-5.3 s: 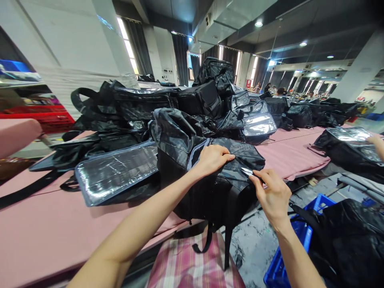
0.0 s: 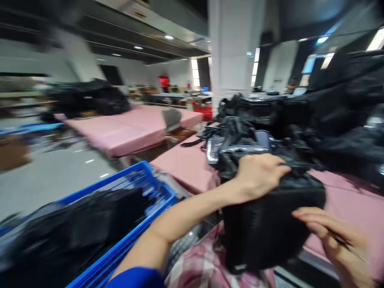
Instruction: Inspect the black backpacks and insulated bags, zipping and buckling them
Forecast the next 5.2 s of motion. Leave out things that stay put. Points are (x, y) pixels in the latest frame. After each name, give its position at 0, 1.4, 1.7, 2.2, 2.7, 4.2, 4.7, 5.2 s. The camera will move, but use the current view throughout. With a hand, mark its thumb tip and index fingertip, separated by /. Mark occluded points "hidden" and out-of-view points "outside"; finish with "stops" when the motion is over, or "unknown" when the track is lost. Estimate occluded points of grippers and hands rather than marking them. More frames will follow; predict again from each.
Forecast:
black camouflage insulated backpack: hidden (275, 223) (259, 220) (254, 226) (240, 212) (229, 212) (212, 227) (213, 248)
small black thread snips: hidden outside outside (269, 218) (312, 215) hidden (286, 233) (305, 263)

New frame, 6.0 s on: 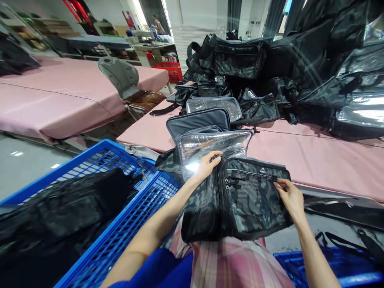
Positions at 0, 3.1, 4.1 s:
black camouflage insulated backpack: (228, 188) (238, 179) (237, 190)
small black thread snips: (281, 185) (243, 200) (241, 207)
left hand: (220, 158)/(223, 155) (234, 207)/(230, 210) (229, 208)/(229, 208)
right hand: (277, 181)/(278, 182) (243, 203)/(244, 200) (237, 207)/(237, 210)

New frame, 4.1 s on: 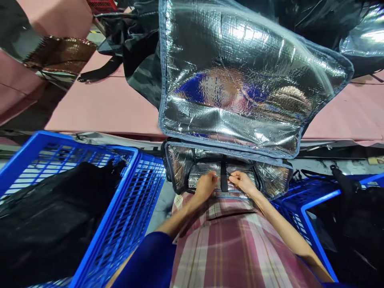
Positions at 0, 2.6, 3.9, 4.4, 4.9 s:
black camouflage insulated backpack: (227, 160) (246, 138) stops
small black thread snips: (233, 176) (276, 112) (260, 115) stops
left hand: (221, 180)/(221, 180) (248, 107)/(246, 109) (239, 110)/(238, 117) stops
right hand: (229, 177)/(229, 179) (266, 120)/(273, 124) (274, 113)/(264, 112) (267, 112)/(263, 112) (268, 110)/(265, 111)

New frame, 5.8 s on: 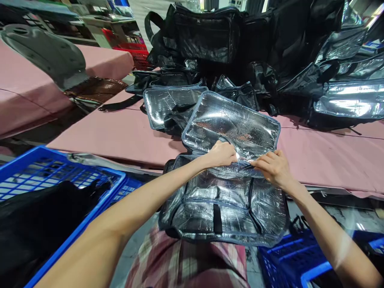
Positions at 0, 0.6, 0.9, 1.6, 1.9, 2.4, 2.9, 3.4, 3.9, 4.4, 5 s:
small black thread snips: (248, 164) (250, 163) (251, 162) (243, 162) (245, 163) (242, 166) (246, 160) (248, 166) (242, 164) (238, 164) (234, 163)
left hand: (234, 157)/(229, 163) (235, 157)/(230, 162) (234, 157)/(229, 163) (234, 157)/(229, 162) (234, 157)/(229, 163) (234, 157)/(230, 162) (234, 168)/(228, 170) (231, 170)/(232, 174) (227, 179)/(224, 176) (226, 168)/(227, 170) (218, 185)/(216, 186)
right hand: (254, 164)/(251, 164) (257, 161)/(253, 160) (255, 161)/(253, 161) (249, 161)/(247, 159) (251, 161)/(248, 159) (242, 165)/(239, 162) (238, 163)/(241, 166) (253, 164)/(252, 160) (250, 163)/(248, 162) (243, 162)/(238, 161) (243, 160)/(238, 159)

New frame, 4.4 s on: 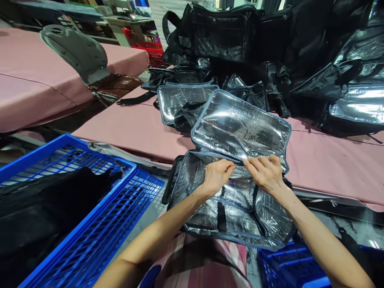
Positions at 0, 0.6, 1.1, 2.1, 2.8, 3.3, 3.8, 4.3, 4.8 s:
small black thread snips: (246, 163) (241, 162) hidden hidden (245, 169) (246, 162) (244, 162) (240, 170) (246, 171)
left hand: (233, 167)/(234, 169) (224, 182)/(222, 184) (221, 161)/(223, 162) (217, 163)/(218, 164) (220, 161)/(222, 165) (224, 169)/(225, 171) (232, 166)/(230, 170) (230, 173)/(228, 177) (230, 184)/(224, 191)
right hand: (251, 162)/(246, 160) (251, 160)/(246, 158) (243, 159)/(238, 158) (256, 173)/(245, 171) (239, 171)/(243, 164) (240, 164)/(239, 165) (237, 164)/(239, 166) (249, 169)/(246, 166) (249, 169)/(250, 167)

